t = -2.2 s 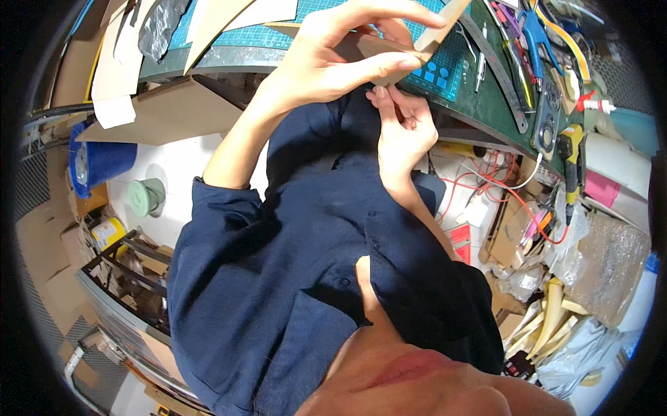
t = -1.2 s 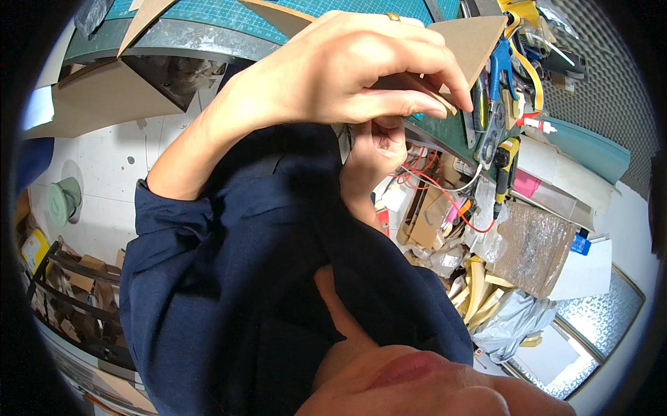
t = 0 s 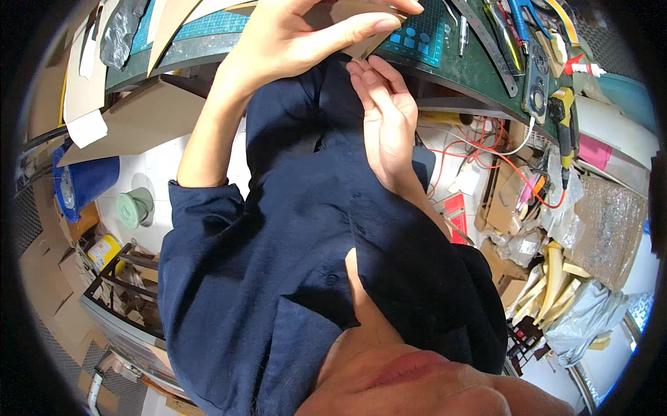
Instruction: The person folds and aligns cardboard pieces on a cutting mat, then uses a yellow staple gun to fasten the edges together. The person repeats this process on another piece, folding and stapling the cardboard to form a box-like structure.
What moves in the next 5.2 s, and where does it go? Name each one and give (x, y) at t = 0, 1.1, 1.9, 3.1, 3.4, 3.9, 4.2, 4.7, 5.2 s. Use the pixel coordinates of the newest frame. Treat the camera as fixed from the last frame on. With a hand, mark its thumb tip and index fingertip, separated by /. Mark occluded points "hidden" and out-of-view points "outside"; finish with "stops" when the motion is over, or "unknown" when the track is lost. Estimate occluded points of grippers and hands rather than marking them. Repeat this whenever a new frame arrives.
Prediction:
left hand: (381, 28)/(403, 7) (368, 23)/(384, 8) (375, 27)/(395, 11) (372, 25)/(393, 12) (366, 23)/(383, 9) stops
right hand: (373, 75)/(372, 58) (350, 65)/(359, 63) stops

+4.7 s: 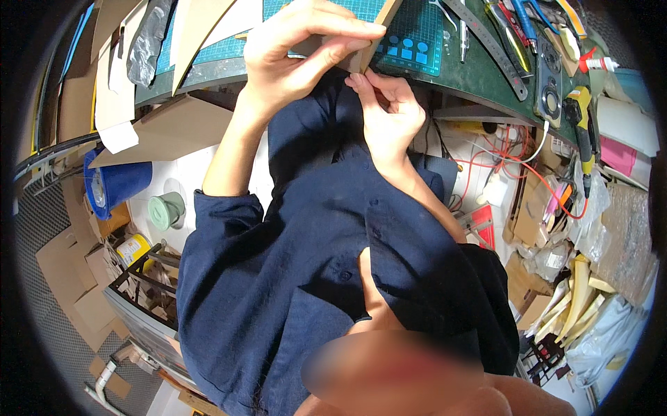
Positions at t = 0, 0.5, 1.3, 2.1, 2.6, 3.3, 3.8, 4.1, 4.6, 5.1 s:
brown cardboard corner assembly: (365, 45) (365, 42) (386, 5) (365, 2) (361, 2) (377, 8) (363, 43) (364, 45) (366, 47) (360, 47)
left hand: (351, 40)/(362, 26) (351, 40)/(364, 26) (320, 45)/(325, 32) (309, 88)/(304, 70) (306, 91)/(301, 80) (326, 82)/(324, 65) (340, 41)/(352, 28) (355, 43)/(370, 27) (360, 41)/(379, 26) (358, 42)/(377, 24)
right hand: (358, 80)/(365, 76) (358, 79)/(364, 76) (578, 194)/(569, 187) (512, 161)/(515, 161) (511, 163)/(515, 163) (512, 157)/(518, 155) (447, 130)/(445, 129) (359, 88)/(377, 67) (361, 79)/(369, 74) (360, 79)/(367, 77)

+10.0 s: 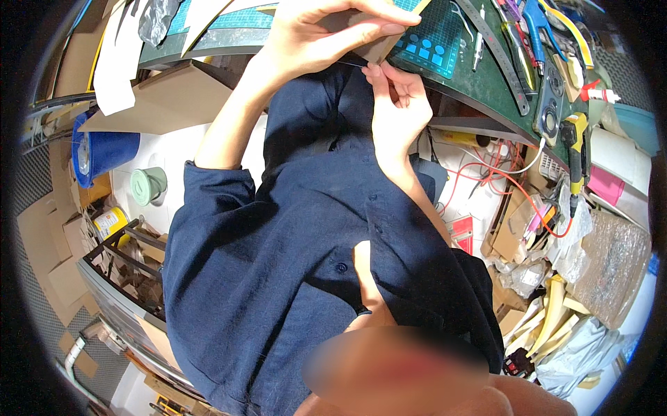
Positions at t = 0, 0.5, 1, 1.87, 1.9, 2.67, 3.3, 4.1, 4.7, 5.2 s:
brown cardboard corner assembly: (384, 41) (386, 42) (383, 40) (387, 37) (386, 37) (387, 38) (386, 38) (371, 23) (372, 24) (381, 28)
yellow staple gun: (575, 141) (576, 140) (577, 136) (489, 109) (488, 106) (486, 99) (481, 99) (471, 118) (468, 114) (464, 116)
left hand: (378, 30)/(402, 16) (377, 32)/(404, 18) (376, 31)/(400, 18) (371, 30)/(382, 20) (371, 31)/(381, 20) (370, 34)/(384, 22) (374, 31)/(389, 20) (352, 75)/(360, 55) (364, 83)/(364, 62) (384, 59)/outside
right hand: (374, 72)/(381, 66) (574, 166)/(591, 157) (572, 144)/(586, 138) (444, 127)/(454, 94) (442, 127)/(449, 93) (435, 122)/(448, 86) (438, 118)/(438, 91) (462, 129)/(470, 108) (457, 119)/(461, 106) (443, 127)/(445, 112)

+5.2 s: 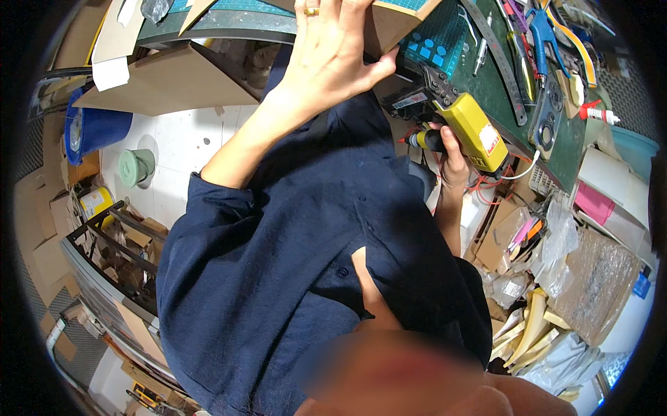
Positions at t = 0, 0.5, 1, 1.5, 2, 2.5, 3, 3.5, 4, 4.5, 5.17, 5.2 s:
brown cardboard corner assembly: (386, 23) (365, 24) (365, 24) (356, 28) (359, 27) (366, 33) (367, 36) (366, 37) (367, 38) (366, 35) (373, 33) (372, 33)
yellow staple gun: (461, 121) (453, 120) (457, 117) (450, 116) (440, 114) (432, 117) (429, 118) (430, 118) (430, 116) (435, 116) (454, 116) (454, 116)
left hand: (385, 54)/outside (366, 48)/outside (350, 79)/(370, 59) (347, 62)/(361, 58) (354, 62)/(363, 59) (362, 67)/(367, 60) (357, 69)/(366, 59) (355, 70)/(365, 59) (356, 69)/(365, 60) (357, 70)/(363, 62) (344, 34)/outside (345, 34)/outside
right hand: (438, 130)/(442, 116) (434, 130)/(434, 117) (434, 126)/(438, 111) (429, 127)/(430, 111) (414, 126)/(417, 112) (404, 126)/(416, 112) (402, 126)/(411, 116) (402, 125)/(413, 113) (403, 123)/(414, 110) (406, 124)/(417, 110) (415, 126)/(428, 106) (415, 126)/(428, 106)

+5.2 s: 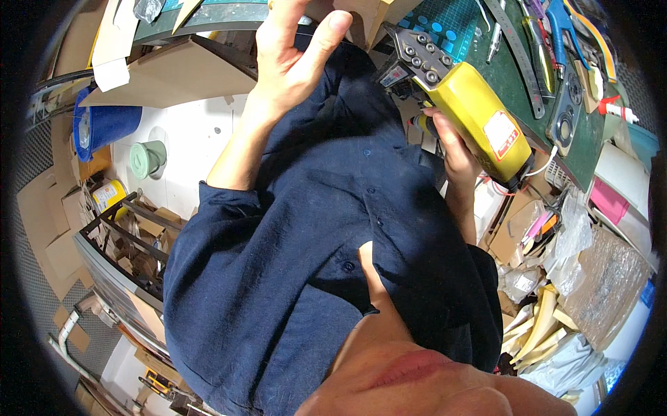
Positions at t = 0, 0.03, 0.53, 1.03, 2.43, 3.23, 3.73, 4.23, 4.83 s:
brown cardboard corner assembly: (370, 17) (370, 17) (371, 20) (369, 23) (361, 31) (361, 32) (363, 33) (374, 17) (354, 11)
yellow staple gun: (466, 106) (465, 106) (468, 106) (468, 108) (453, 106) (441, 103) (442, 102) (545, 220) (603, 175)
left hand: (338, 20)/outside (339, 20)/outside (352, 33)/outside (341, 26)/outside (325, 15)/outside (324, 13)/outside (324, 13)/outside (343, 54)/(356, 42) (332, 41)/(361, 41)
right hand: (423, 117)/(437, 95) (423, 116)/(437, 95) (421, 116)/(440, 92) (421, 113)/(443, 89) (414, 109)/(430, 88) (407, 109)/(423, 92) (407, 108)/(424, 90) (527, 228)/(543, 209) (596, 186)/(609, 181)

